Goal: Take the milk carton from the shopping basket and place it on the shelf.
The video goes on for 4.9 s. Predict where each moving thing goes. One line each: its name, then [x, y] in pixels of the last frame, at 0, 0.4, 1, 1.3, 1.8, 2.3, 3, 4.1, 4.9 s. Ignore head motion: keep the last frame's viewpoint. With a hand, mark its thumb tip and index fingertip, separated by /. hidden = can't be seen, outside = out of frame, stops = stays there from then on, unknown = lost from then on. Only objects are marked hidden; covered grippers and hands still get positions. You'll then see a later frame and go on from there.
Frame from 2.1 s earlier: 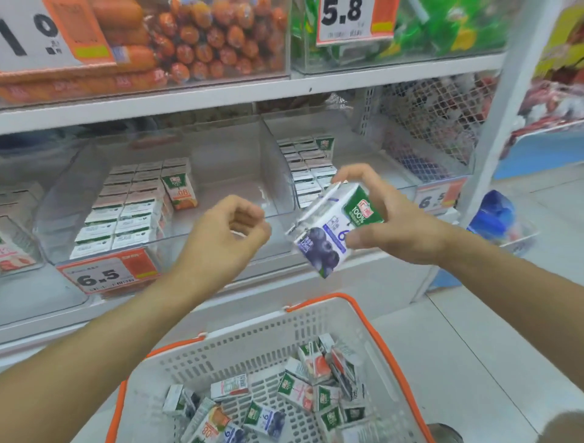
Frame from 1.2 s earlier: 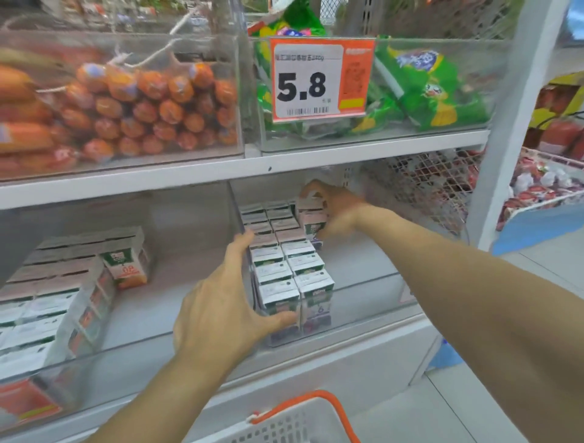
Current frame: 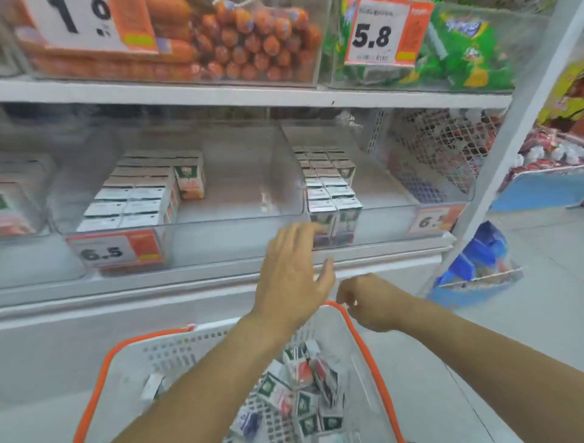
pink peach drink carton: [297, 365] [297, 365] [291, 366] [279, 388] [267, 332] [228, 295] [196, 293] [195, 296] [33, 284]
pink peach drink carton: [322, 376] [322, 376] [314, 374] [310, 371] [308, 333] [313, 313] [262, 263] [211, 315] [48, 291]
left hand: [329, 263]/[323, 233] [285, 402]/[276, 385] [300, 368]/[292, 381] [280, 394]/[275, 391] [270, 349]/[279, 333] [226, 318]/[247, 293] [218, 298]/[220, 308] [196, 347]/[215, 298] outside/[4, 212]
right hand: [352, 303]/[338, 299] [340, 393]/[326, 358] [327, 387]/[315, 364] [318, 387]/[310, 378] [328, 368]/[301, 331] [325, 306]/[315, 294] [266, 231]/[263, 274] [221, 305]/[217, 278] [24, 314]/[60, 274]

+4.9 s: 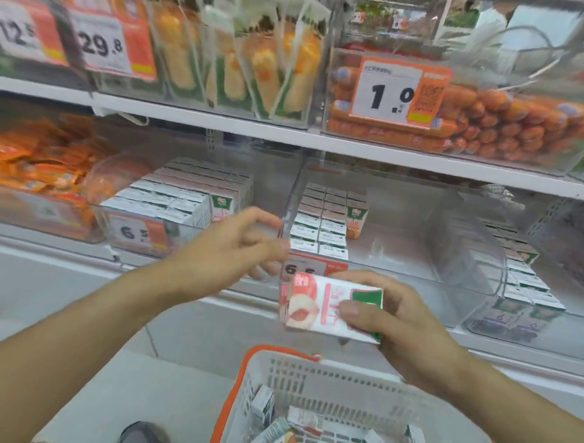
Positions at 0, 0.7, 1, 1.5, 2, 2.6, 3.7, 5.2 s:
pink peach drink carton: [327, 300] [216, 204] [215, 215] [201, 200] hidden hidden hidden hidden
pink peach drink carton: [334, 309] [208, 219] [209, 228] stops
orange drink carton: outside outside outside outside outside outside [352, 425] [473, 315]
purple grape drink carton: outside outside outside outside outside outside [399, 405] [527, 268]
left hand: [293, 250]/[287, 228] [183, 233]/[167, 218] [184, 234]/[166, 222] [179, 227]/[175, 204] [328, 419]/[323, 403] outside/[265, 437] [356, 415]/[367, 412] [492, 321]/[471, 288]
right hand: [337, 327]/[326, 293] [204, 225]/[209, 187] [206, 231]/[213, 204] [220, 210]/[218, 190] [374, 431]/[377, 420] outside [400, 399]/[398, 403] [533, 273]/[539, 261]

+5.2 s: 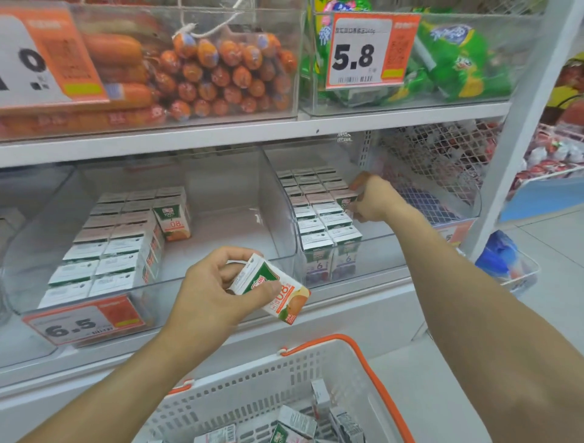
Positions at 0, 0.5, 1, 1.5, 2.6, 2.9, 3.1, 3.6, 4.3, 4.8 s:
orange drink carton: [271, 289] [242, 290] [145, 260] [164, 226] [167, 232] stops
pink peach drink carton: outside outside outside outside outside outside outside outside [209, 396] [145, 381]
pink peach drink carton: [297, 421] [297, 421] [297, 421] [297, 421] [297, 421] [297, 421] [291, 416] [278, 426] [265, 401] [252, 345]
left hand: [283, 290]/[262, 262] [243, 274]/[241, 248] [130, 244]/[109, 222] [138, 287]/[125, 262] outside outside outside outside [179, 416]/[204, 410] [123, 403]/[149, 376]
right hand: [350, 206]/[354, 193] [315, 249]/[310, 231] [165, 253]/[164, 219] [177, 225]/[170, 203] outside outside/[285, 424] [293, 436]/[288, 400] [282, 438]/[278, 416] [270, 403]/[267, 395] [264, 351]/[252, 336]

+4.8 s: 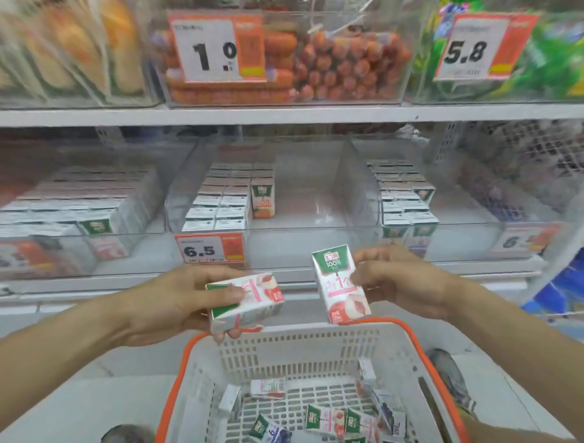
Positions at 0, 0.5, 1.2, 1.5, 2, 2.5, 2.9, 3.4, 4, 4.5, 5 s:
pink peach drink carton: [245, 302] [265, 254] [277, 273] [271, 277] [256, 282] [209, 332] [110, 329] [40, 248] [106, 161] [161, 172] [156, 170]
pink peach drink carton: [340, 284] [322, 261] [319, 267] [309, 278] [281, 285] [215, 377] [128, 358] [71, 290] [130, 192] [161, 193] [158, 192]
left hand: [254, 294]/[264, 287] [274, 245]/[267, 246] [283, 257]/[292, 266] [275, 237]/[292, 259] [293, 274]/[289, 264] [225, 371]/[243, 293] [135, 355]/[156, 275] [81, 301]/[100, 227] [133, 195]/[125, 156] [161, 193]/[166, 156] [150, 182]/[147, 163]
right hand: [354, 286]/[337, 281] [333, 263]/[315, 258] [330, 268]/[311, 263] [320, 278]/[307, 272] [295, 286]/[289, 255] [241, 366]/[211, 296] [151, 353]/[131, 299] [80, 295]/[65, 216] [182, 251]/[188, 219] stops

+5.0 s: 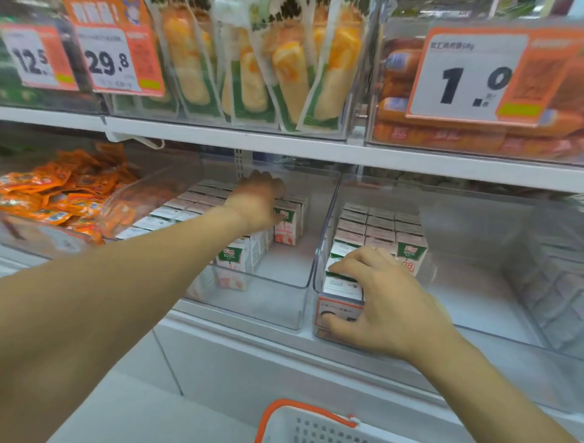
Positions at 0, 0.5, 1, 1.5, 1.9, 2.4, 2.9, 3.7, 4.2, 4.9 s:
pink peach drink carton: outside outside outside outside outside outside [375, 379] [240, 225] [231, 269] [233, 280]
purple grape drink carton: outside outside outside outside outside [429, 431] [445, 395] [441, 372] [457, 360] [493, 373]
left hand: [281, 213]/[282, 192] [330, 433]/[335, 431] outside outside outside outside/[387, 408] [366, 320]/[377, 340] [249, 213]/[234, 207] [252, 265]/[230, 231] [242, 261]/[219, 249]
right hand: [323, 320]/[324, 271] [356, 376]/[371, 390] outside outside outside outside/[379, 422] [442, 381]/[382, 360] [433, 353]/[393, 336] [449, 335]/[439, 319] [494, 349]/[458, 333]

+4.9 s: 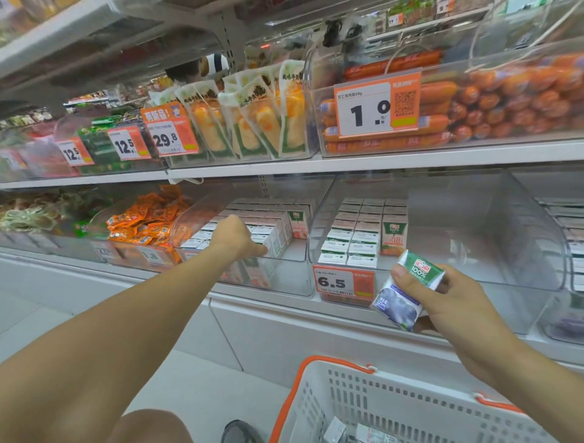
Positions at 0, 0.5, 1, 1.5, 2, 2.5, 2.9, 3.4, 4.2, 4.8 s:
purple grape drink carton: [408, 290] [417, 290] [447, 287] outside outside outside stops
left hand: [263, 250]/[245, 243] [265, 251]/[238, 247] [331, 250]/[334, 248] outside/[560, 228] outside/[575, 228] outside/[572, 226] [555, 327]/[550, 299] outside outside outside
right hand: [397, 270]/[398, 272] [404, 272]/[406, 275] [435, 268]/[427, 276] outside outside outside outside outside outside outside

